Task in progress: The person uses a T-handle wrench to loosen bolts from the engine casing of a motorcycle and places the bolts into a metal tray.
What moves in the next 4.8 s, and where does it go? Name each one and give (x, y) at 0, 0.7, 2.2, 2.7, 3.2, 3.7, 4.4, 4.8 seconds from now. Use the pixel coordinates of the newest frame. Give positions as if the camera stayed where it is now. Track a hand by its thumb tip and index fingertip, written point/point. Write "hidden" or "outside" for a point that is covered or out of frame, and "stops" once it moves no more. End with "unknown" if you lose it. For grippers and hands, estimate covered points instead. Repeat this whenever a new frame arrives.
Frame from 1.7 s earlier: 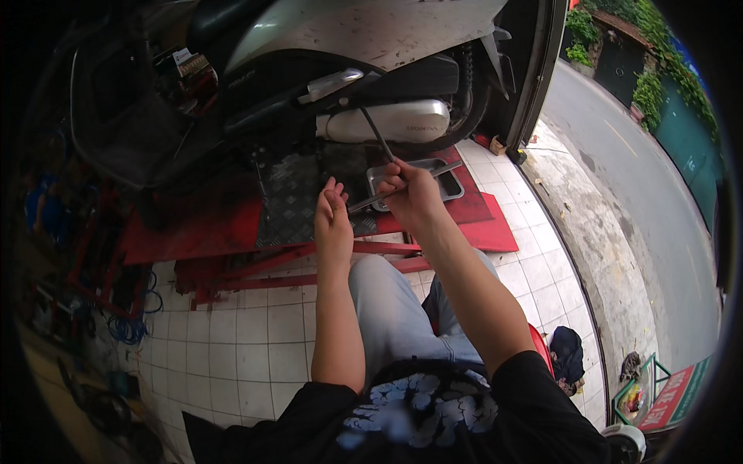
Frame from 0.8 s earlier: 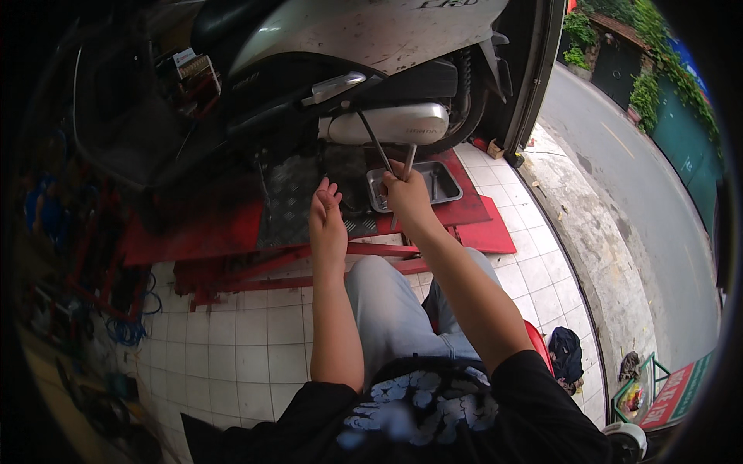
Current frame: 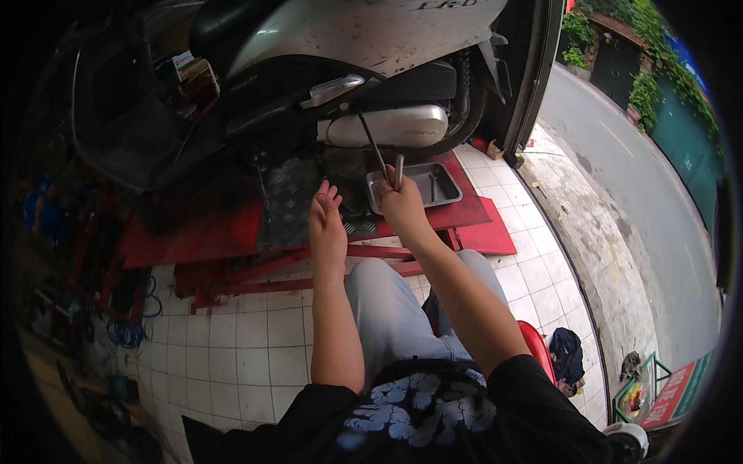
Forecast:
metal T-handle wrench: (380, 159) (380, 159) (383, 163) (371, 155) (365, 155) (369, 163) (363, 163) (368, 167)
left hand: (319, 192)/(326, 183) (318, 192)/(325, 182) (353, 170)/(363, 168) (372, 147)/(377, 157) (363, 140)/(373, 147) (369, 146)/(375, 149) (364, 140)/(371, 144) (362, 145)/(368, 152)
right hand: (382, 185)/(385, 168) (388, 188)/(387, 170) (388, 186)/(384, 172) (383, 194)/(377, 167) (372, 163)/(351, 173) (372, 177)/(361, 185) (367, 173)/(351, 176) (371, 184)/(362, 189)

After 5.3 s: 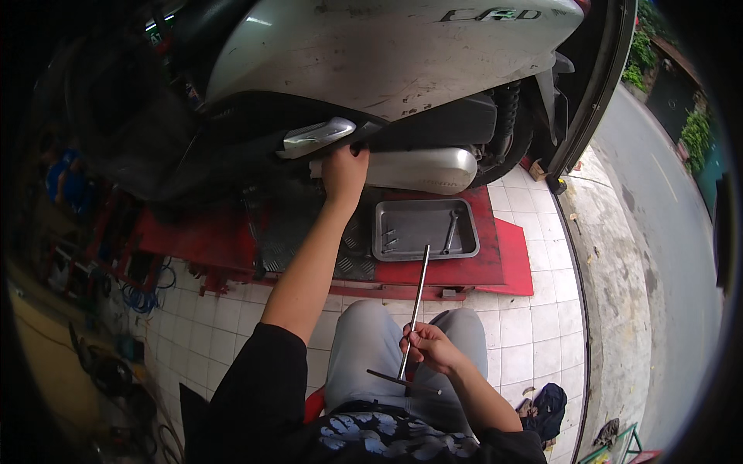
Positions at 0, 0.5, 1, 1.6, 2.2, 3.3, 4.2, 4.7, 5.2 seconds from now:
metal T-handle wrench: (416, 311) (443, 314) (438, 315) (437, 317) (435, 317) (438, 305) (419, 233) stops
left hand: (363, 146)/(357, 152) (358, 145)/(346, 152) (358, 144)/(345, 149) (357, 144)/(346, 150) (357, 145)/(346, 150) (390, 251)/(383, 250) (407, 308)/(411, 283) (403, 288)/(401, 290) (419, 289)/(417, 282)
right hand: (411, 333)/(405, 336) (433, 334)/(427, 335) (429, 343)/(423, 344) (428, 343)/(422, 345) (426, 344)/(419, 346) (439, 326)/(425, 327) (425, 240)/(407, 225) (418, 234)/(396, 233) (422, 295)/(398, 297)

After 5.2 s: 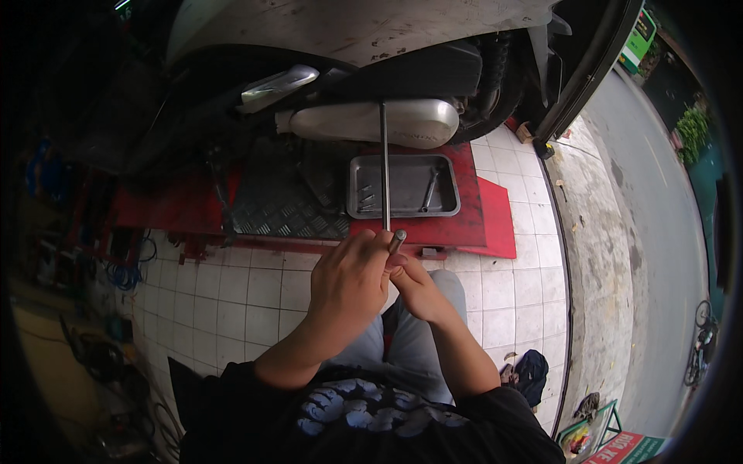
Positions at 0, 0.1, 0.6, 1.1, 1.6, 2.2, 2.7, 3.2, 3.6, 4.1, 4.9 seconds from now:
left hand: (387, 251)/(386, 243) (402, 253)/(395, 240) (300, 221)/(310, 213) (388, 263)/(380, 230) (393, 262)/(380, 233) (305, 259)/(316, 221) (333, 265)/(322, 243) (348, 254)/(343, 241) (324, 246)/(322, 234) (323, 252)/(333, 252) (319, 257)/(316, 243)
right hand: (392, 257)/(368, 259) (400, 256)/(376, 260) (395, 255)/(406, 254) (428, 244)/(436, 233) (425, 253)/(455, 210) (371, 255)/(368, 210) (350, 258)/(339, 196) (377, 257)/(380, 205) (389, 263)/(391, 254) (421, 258)/(442, 221) (366, 265)/(366, 216)

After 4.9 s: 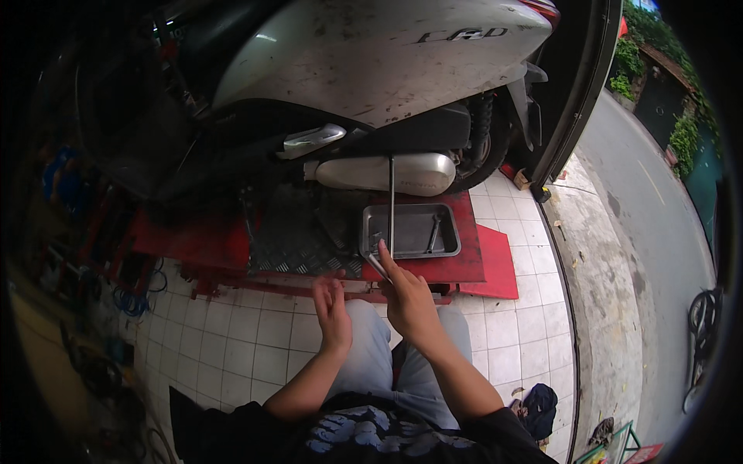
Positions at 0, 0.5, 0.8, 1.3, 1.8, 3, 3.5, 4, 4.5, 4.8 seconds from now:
metal T-handle wrench: (391, 223) (394, 226) (394, 223) (393, 222) (396, 225) (389, 221) (404, 219) (390, 219) (407, 219) (394, 222)
left hand: (341, 283)/(338, 272) (370, 276)/(371, 274) (387, 286)/(389, 277) (371, 275)/(361, 255) (380, 283)/(389, 282) (352, 287)/(347, 271) (379, 286)/(381, 278) (350, 284)/(336, 271) (391, 283)/(389, 282) (378, 284)/(381, 278)
right hand: (382, 288)/(383, 246) (409, 282)/(434, 240) (393, 282)/(426, 239) (385, 288)/(405, 251) (393, 280)/(412, 248) (387, 285)/(381, 255) (421, 269)/(492, 254) (385, 281)/(389, 258) (425, 268)/(479, 249) (395, 278)/(391, 253)

